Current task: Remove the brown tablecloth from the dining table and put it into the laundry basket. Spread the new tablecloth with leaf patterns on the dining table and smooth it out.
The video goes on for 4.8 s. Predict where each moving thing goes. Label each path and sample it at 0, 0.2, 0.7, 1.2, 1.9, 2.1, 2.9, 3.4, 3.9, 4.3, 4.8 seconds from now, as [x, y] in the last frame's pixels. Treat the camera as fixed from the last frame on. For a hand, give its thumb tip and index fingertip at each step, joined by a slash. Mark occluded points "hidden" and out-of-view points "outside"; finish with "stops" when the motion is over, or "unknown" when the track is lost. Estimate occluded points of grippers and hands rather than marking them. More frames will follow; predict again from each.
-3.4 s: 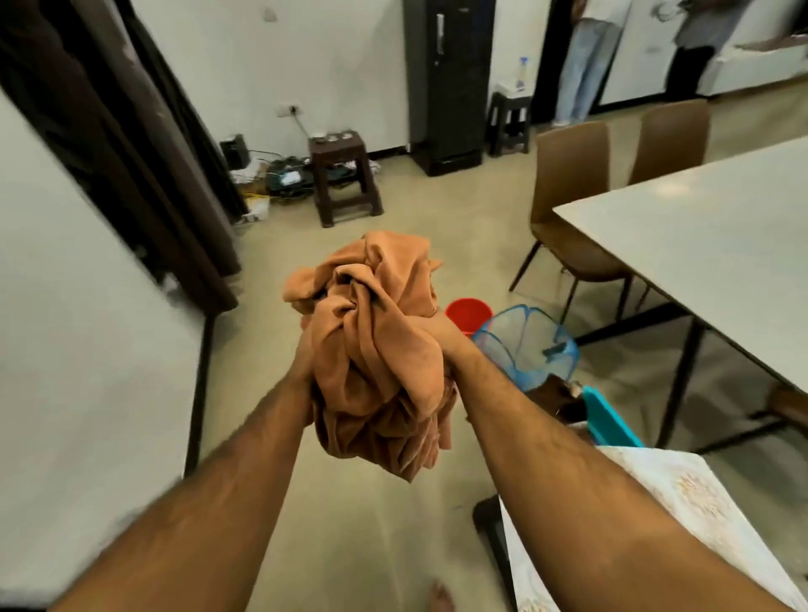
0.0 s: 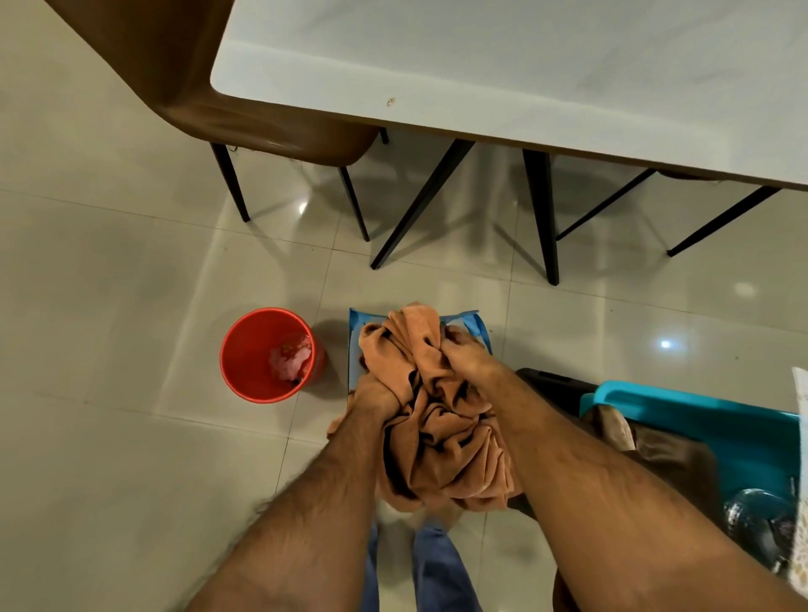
plain orange-brown tablecloth: [429, 410] [427, 415] [423, 427] [405, 373] [422, 388] stops
leaf-patterned tablecloth with brown borders: [656, 461] [656, 461] [656, 461] [656, 461] [656, 461] [656, 461] [656, 461] [656, 461] [656, 461] [652, 545] [654, 522]
left hand: [413, 377]/[396, 378] [412, 375]/[385, 354] [402, 379]/[394, 359] [397, 418]/[390, 396] [469, 368]/[465, 348] [536, 375]/[521, 322] unknown
right hand: [436, 333]/[435, 333] [445, 354]/[437, 343] [413, 380]/[434, 350] [439, 384]/[436, 340] [469, 358]/[473, 349] [536, 370]/[546, 344] unknown

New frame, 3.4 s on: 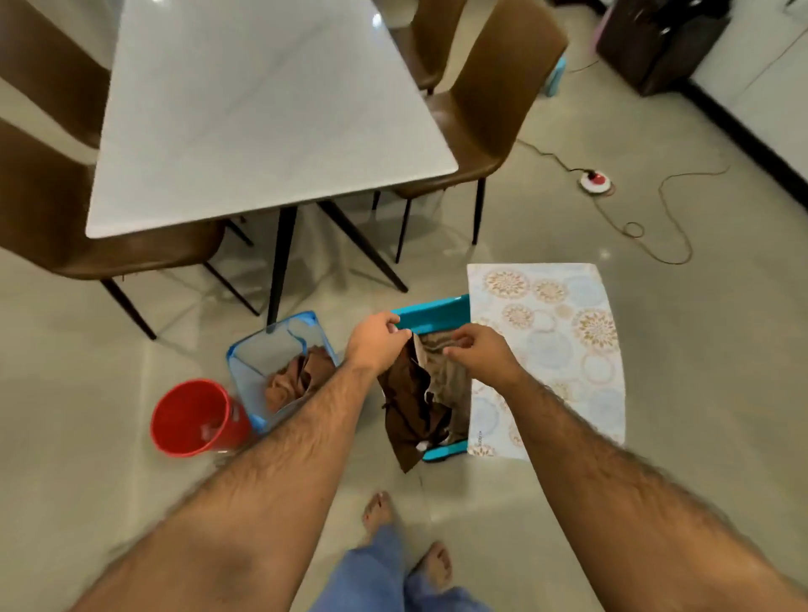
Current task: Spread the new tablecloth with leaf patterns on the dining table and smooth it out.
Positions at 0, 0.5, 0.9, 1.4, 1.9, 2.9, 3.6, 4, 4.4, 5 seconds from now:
leaf-patterned tablecloth with brown borders: [425, 397] [425, 397] [432, 388] [436, 379] [423, 376] [421, 64] [724, 96] outside outside outside
left hand: [408, 330]/[399, 322] [397, 366]/[375, 358] [414, 374]/[396, 371] [417, 364]/[418, 374] [412, 337]/[414, 335] outside outside outside outside outside
right hand: [443, 351]/[450, 339] [412, 356]/[422, 342] [420, 359]/[420, 355] [428, 360]/[425, 358] [426, 320]/[421, 322] outside outside outside outside outside

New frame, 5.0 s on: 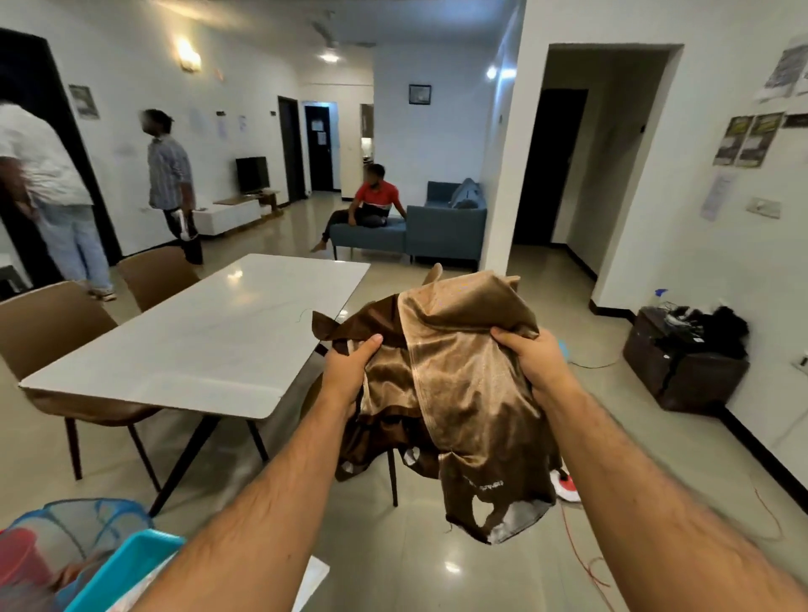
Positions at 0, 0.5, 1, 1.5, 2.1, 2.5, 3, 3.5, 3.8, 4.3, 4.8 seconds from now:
leaf-patterned tablecloth with brown borders: [442, 385] [413, 350] [363, 298] [321, 270] [266, 272] [240, 277] [234, 285] [230, 284] [231, 284] [226, 280] [226, 275]
left hand: [384, 334]/[374, 334] [348, 313]/[342, 321] [334, 266]/[308, 288] [276, 245]/[293, 248] [240, 231]/[242, 231] [236, 238]/[231, 238] [216, 238]/[209, 236] [212, 226]/[209, 226] [197, 223]/[199, 235] [223, 232]/[220, 228] [199, 195]/[202, 195]
right hand: [489, 331]/[495, 327] [437, 289]/[436, 284] [367, 243]/[366, 238] [312, 231]/[310, 228] [243, 237]/[243, 238] [233, 245]/[237, 244] [227, 246]/[227, 250] [211, 246]/[215, 239] [221, 231]/[220, 232] [212, 225]/[211, 218] [232, 253]/[230, 255]

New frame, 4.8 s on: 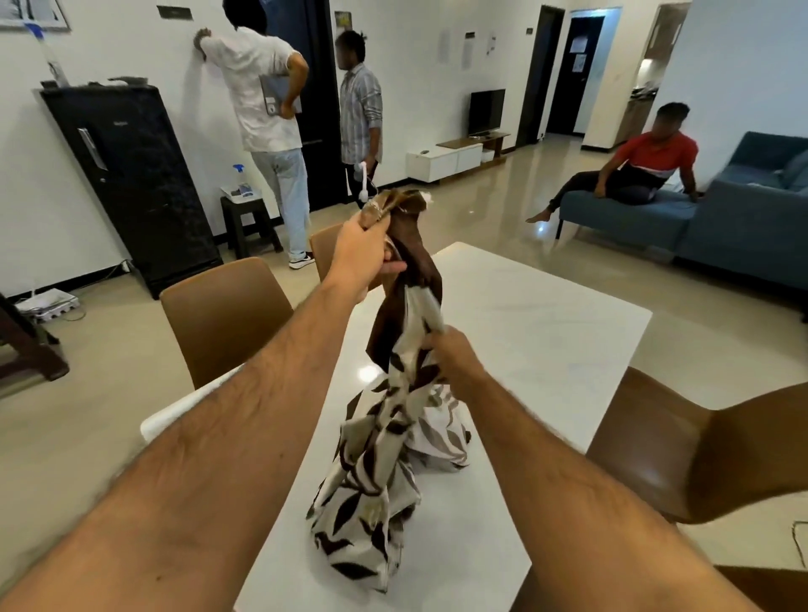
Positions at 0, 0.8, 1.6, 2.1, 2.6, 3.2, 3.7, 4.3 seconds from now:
leaf-patterned tablecloth with brown borders: [394, 410] [429, 356] [410, 398] [419, 372] [474, 197] [447, 325] [416, 389] [395, 428]
left hand: [384, 215]/[390, 214] [400, 258]/[343, 201] [302, 233]/[301, 230] [376, 265]/[381, 260] [370, 124]/[373, 118] [338, 306]/[336, 301] [296, 397]/[307, 389] [234, 443]/[240, 435]
right hand: [422, 343]/[418, 340] [436, 207]/[432, 215] [502, 345]/[510, 339] [484, 286]/[471, 292] [540, 107]/[542, 108] [517, 298]/[526, 293] [490, 406]/[500, 398] [459, 487]/[464, 473]

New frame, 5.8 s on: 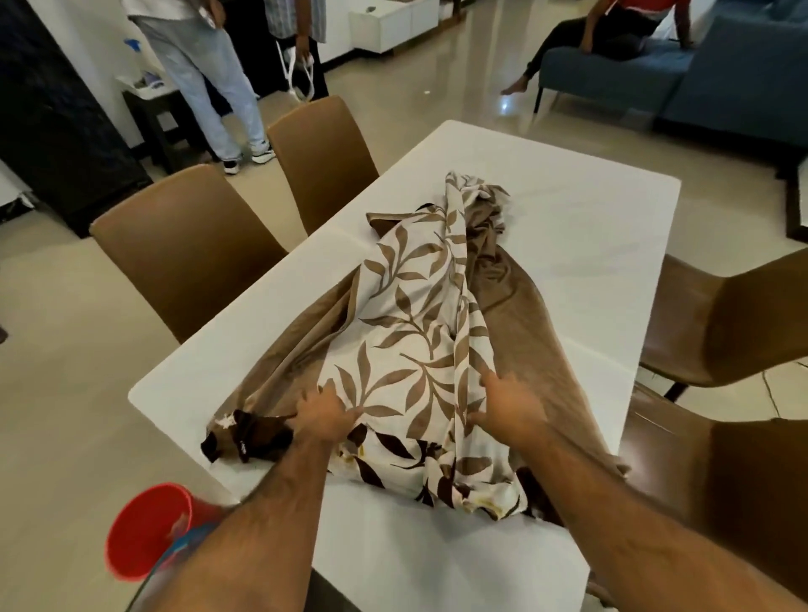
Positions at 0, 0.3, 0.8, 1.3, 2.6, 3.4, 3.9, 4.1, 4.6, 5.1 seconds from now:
leaf-patterned tablecloth with brown borders: [414, 353] [394, 366] [381, 382] [378, 395] [382, 403] [363, 388] [352, 383] [352, 384] [334, 380] [338, 364]
left hand: [363, 409]/[329, 381] [294, 432]/[231, 386] [322, 396]/[274, 360] [339, 385]/[310, 349] [284, 390]/[258, 360] [222, 327]/[221, 331] [234, 310]/[222, 306] [216, 307]/[214, 311] [221, 306]/[219, 301] [226, 310]/[225, 302]
right hand: [466, 413]/[478, 377] [478, 473]/[491, 411] [448, 442]/[473, 394] [455, 412]/[478, 389] [461, 430]/[496, 390] [385, 387]/[435, 359] [381, 382]/[430, 365] [370, 386]/[425, 362] [335, 360]/[353, 336] [275, 355]/[299, 322]

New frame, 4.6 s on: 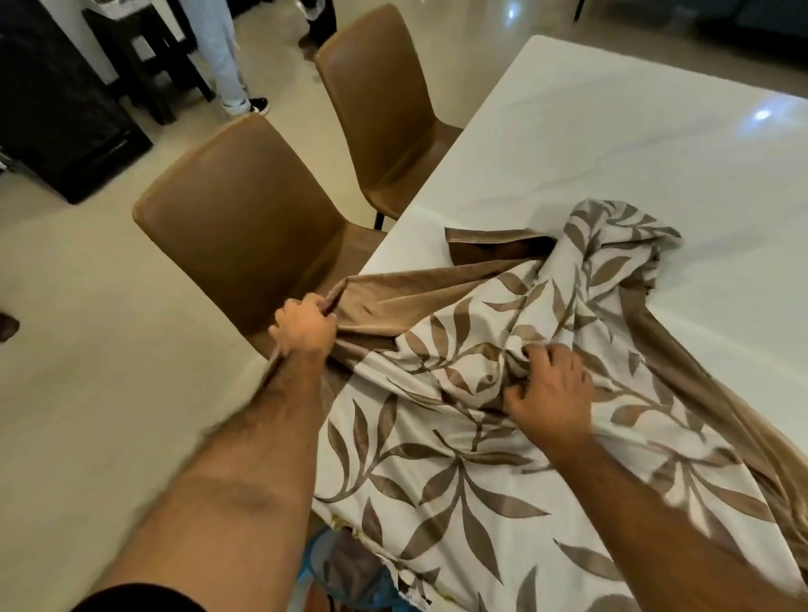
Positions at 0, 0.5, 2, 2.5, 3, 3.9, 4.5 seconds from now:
leaf-patterned tablecloth with brown borders: [511, 410] [504, 385] [531, 434] [582, 457] [584, 411] [591, 412] [617, 426]
left hand: [332, 314]/[323, 306] [338, 319]/[328, 305] [663, 434]/[658, 410] [679, 452]/[659, 395] [709, 458]/[682, 403] [719, 366]/[688, 338] [718, 289]/[662, 299]
right hand: [514, 388]/[531, 354] [420, 378]/[433, 329] [755, 436]/[765, 419] outside [786, 397]/[772, 389] [695, 299]/[698, 298] [727, 308]/[707, 292]

